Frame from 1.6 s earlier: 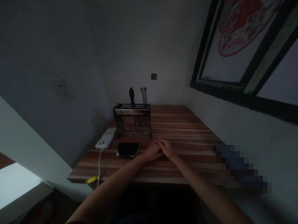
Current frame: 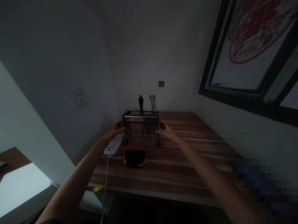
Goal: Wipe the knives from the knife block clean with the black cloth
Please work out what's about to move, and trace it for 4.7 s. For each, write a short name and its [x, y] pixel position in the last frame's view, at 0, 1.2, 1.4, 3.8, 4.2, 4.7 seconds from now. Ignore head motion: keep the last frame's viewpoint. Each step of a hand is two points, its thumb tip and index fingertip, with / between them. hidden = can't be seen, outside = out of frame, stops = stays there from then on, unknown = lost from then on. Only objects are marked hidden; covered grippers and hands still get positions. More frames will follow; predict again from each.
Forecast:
black and metal knife block: [142, 128] [146, 126] [153, 126] [171, 130] stops
black cloth with white trim: [136, 157] [136, 157] [136, 157] [135, 158] [135, 158] [155, 159]
honing steel with black handle: [141, 110] [145, 108] [153, 107] [174, 109] stops
left hand: [125, 129]/[126, 121] [133, 127]/[134, 122] [139, 127]/[140, 119] unknown
right hand: [155, 132]/[157, 122] [160, 128]/[159, 119] [167, 127]/[166, 119] [141, 157]/[143, 152] [142, 160]/[143, 153] [161, 158]/[159, 152]

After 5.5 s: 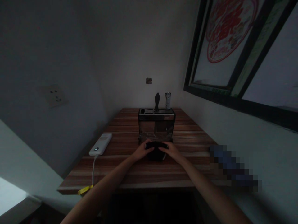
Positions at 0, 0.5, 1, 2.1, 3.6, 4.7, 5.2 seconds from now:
black cloth with white trim: [156, 151] [156, 151] [156, 152] [155, 151] [155, 151] [162, 134] [160, 136]
honing steel with black handle: [157, 106] [157, 106] [157, 106] [155, 104] [153, 77] [166, 130] [169, 139]
left hand: [155, 148]/[153, 146] [152, 145]/[153, 141] [161, 109]/[163, 108] [157, 108]/[156, 109] [146, 63]/[145, 60] [161, 146]/[159, 147] [162, 152]/[161, 151]
right hand: [159, 148]/[158, 146] [159, 147]/[158, 144] [159, 148]/[159, 143] [158, 148]/[158, 143] [158, 147]/[158, 142] [168, 132]/[168, 129] [167, 134]/[166, 129]

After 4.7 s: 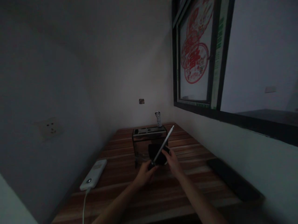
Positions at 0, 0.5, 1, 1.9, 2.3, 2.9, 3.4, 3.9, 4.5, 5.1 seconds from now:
black cloth with white trim: [158, 154] [156, 156] [156, 157] [156, 155] [155, 157] [156, 160] [157, 160] [158, 159] [168, 149] [180, 145]
honing steel with black handle: [161, 148] [164, 158] [159, 152] [155, 148] [159, 150] [161, 152] [162, 152] [162, 153] [161, 157] [162, 161]
left hand: [158, 166]/[156, 168] [159, 174]/[159, 173] [158, 170]/[156, 172] [156, 168]/[155, 169] [157, 170]/[157, 171] [154, 173]/[155, 168] [154, 172]/[156, 170] [153, 173]/[155, 170] [153, 174]/[153, 176] [154, 176]/[152, 179]
right hand: [163, 150]/[163, 147] [162, 152]/[161, 148] [162, 153]/[161, 149] [164, 151]/[160, 151] [158, 161]/[157, 153] [154, 166]/[154, 157] [154, 164]/[154, 157] [155, 162]/[156, 156] [167, 149]/[167, 146] [180, 143]/[180, 142]

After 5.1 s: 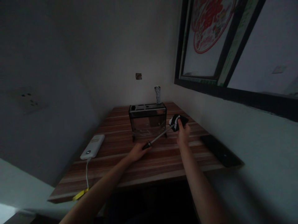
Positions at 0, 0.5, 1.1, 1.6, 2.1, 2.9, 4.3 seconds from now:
black cloth with white trim: [178, 122] [168, 125] [154, 135] [152, 136] [155, 134] [178, 124] [153, 137]
right hand: [179, 120]/[178, 119] [167, 125]/[167, 123] [151, 137]/[153, 133] [148, 140]/[151, 133] [153, 135]/[154, 130] [178, 121]/[178, 120] [149, 140]/[151, 134]

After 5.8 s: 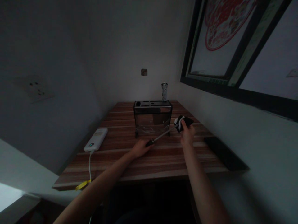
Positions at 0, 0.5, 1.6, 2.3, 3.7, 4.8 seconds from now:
black cloth with white trim: [183, 123] [181, 122] [156, 134] [155, 134] [181, 121] [156, 134]
honing steel with black handle: [162, 135] [163, 134] [163, 130] [162, 129] [162, 135] [163, 129]
right hand: [183, 121]/[183, 119] [181, 121]/[181, 120] [153, 138]/[154, 134] [153, 138]/[153, 134] [183, 121]/[184, 118] [153, 138]/[155, 132]

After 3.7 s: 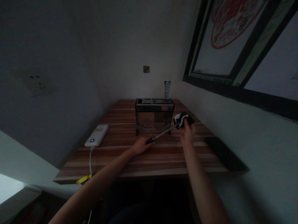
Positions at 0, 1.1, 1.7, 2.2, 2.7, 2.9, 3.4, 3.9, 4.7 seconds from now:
black cloth with white trim: [183, 120] [156, 132] [158, 131] [168, 125] [184, 121] [187, 121] [178, 121] [156, 132] [156, 132]
honing steel with black handle: [162, 133] [164, 127] [164, 127] [164, 129] [163, 133] [163, 134] [162, 132] [163, 127] [163, 127]
right hand: [185, 120]/[186, 117] [154, 136]/[156, 130] [155, 135]/[157, 130] [167, 125]/[168, 122] [185, 120]/[186, 118] [188, 120]/[189, 118] [178, 121]/[178, 119] [153, 136]/[155, 131] [154, 136]/[155, 131]

